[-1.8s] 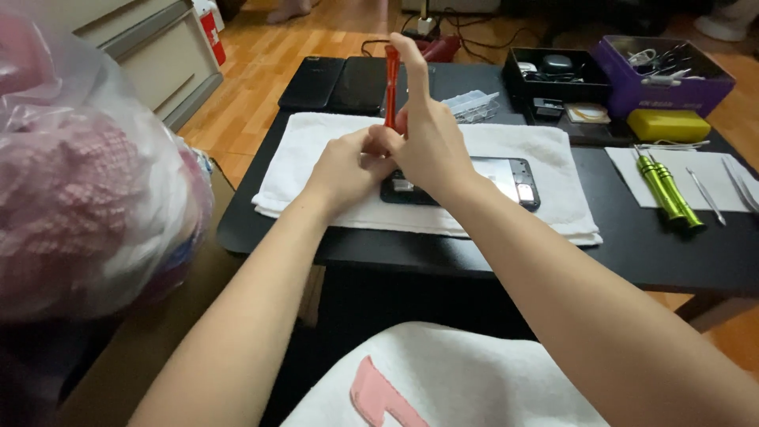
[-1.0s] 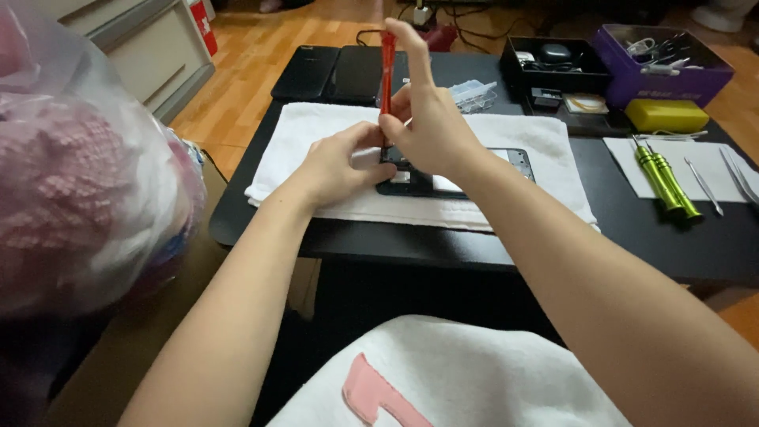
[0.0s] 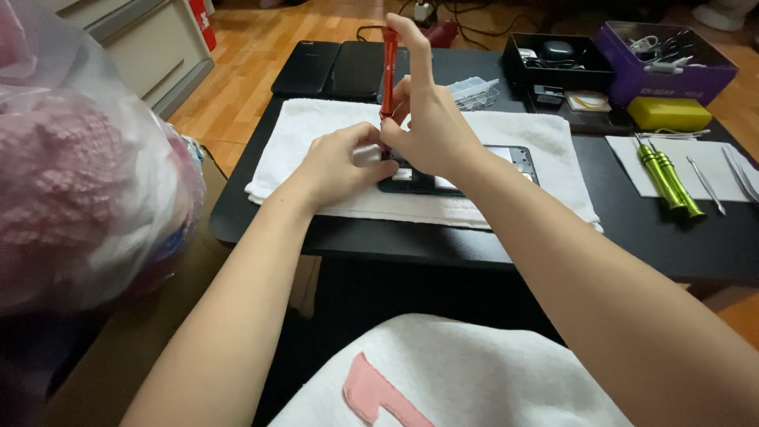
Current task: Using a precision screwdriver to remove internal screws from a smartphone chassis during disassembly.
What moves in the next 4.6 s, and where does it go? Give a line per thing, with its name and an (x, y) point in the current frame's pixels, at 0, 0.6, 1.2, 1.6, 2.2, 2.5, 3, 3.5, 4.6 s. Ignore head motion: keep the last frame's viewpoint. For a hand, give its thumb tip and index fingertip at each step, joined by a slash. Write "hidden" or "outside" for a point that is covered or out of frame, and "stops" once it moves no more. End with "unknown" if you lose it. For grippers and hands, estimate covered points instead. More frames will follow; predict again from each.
left hand: (393, 166)/(393, 149) (392, 168)/(396, 145) (395, 165)/(380, 158) (397, 167)/(391, 139) (400, 170)/(398, 143) (398, 168)/(382, 162) (397, 170)/(388, 151) (397, 168)/(389, 149) (400, 170)/(382, 169)

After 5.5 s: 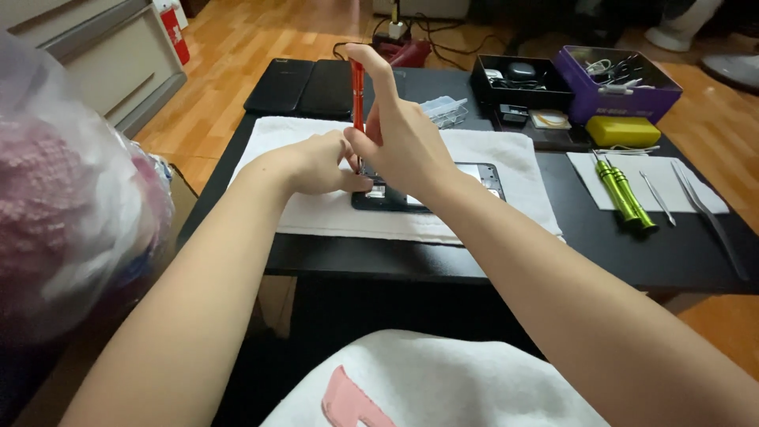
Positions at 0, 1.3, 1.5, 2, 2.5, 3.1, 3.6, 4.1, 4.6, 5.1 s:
red precision screwdriver: (358, 115) (353, 117) (358, 114) (346, 114) (352, 116) (351, 118) (360, 113) (360, 117) (409, 109) (446, 110)
left hand: (370, 184)/(359, 170) (368, 185)/(363, 174) (367, 187)/(353, 179) (366, 186)/(365, 161) (369, 184)/(368, 176) (368, 186)/(363, 175) (368, 185)/(355, 176) (371, 184)/(355, 182) (336, 170)/(344, 162) (313, 122)/(325, 128)
right hand: (350, 137)/(350, 50) (348, 135)/(343, 58) (352, 134)/(354, 52) (345, 131)/(328, 56) (348, 136)/(343, 52) (346, 137)/(339, 58) (360, 133)/(352, 54) (352, 139)/(353, 56) (384, 123)/(431, 61) (430, 113)/(486, 72)

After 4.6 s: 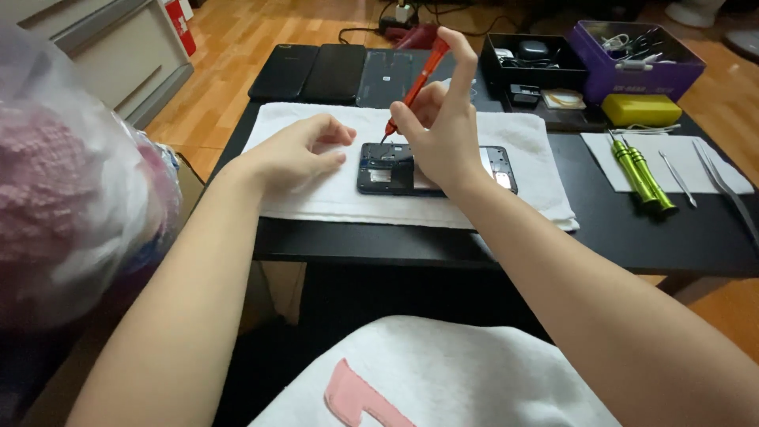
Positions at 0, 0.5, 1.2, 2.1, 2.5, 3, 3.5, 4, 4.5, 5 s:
red precision screwdriver: (415, 89) (454, 90) (536, 100) (540, 108) (536, 111) (534, 113) (534, 114) (536, 115) (534, 116) (469, 87)
left hand: (341, 154)/(350, 146) (317, 105)/(330, 112) (392, 139)/(381, 130) (393, 140)/(381, 134) (385, 134)/(376, 132) (373, 133)/(376, 138) (442, 103)/(440, 103) (443, 98)/(442, 103) (426, 103)/(438, 110) (348, 129)/(366, 119)
right hand: (390, 105)/(438, 37) (437, 93)/(495, 48) (525, 94)/(589, 70) (536, 105)/(591, 79) (534, 107)/(583, 79) (532, 108)/(581, 79) (535, 109)/(579, 82) (540, 108)/(579, 81) (540, 108)/(578, 83) (459, 74)/(496, 34)

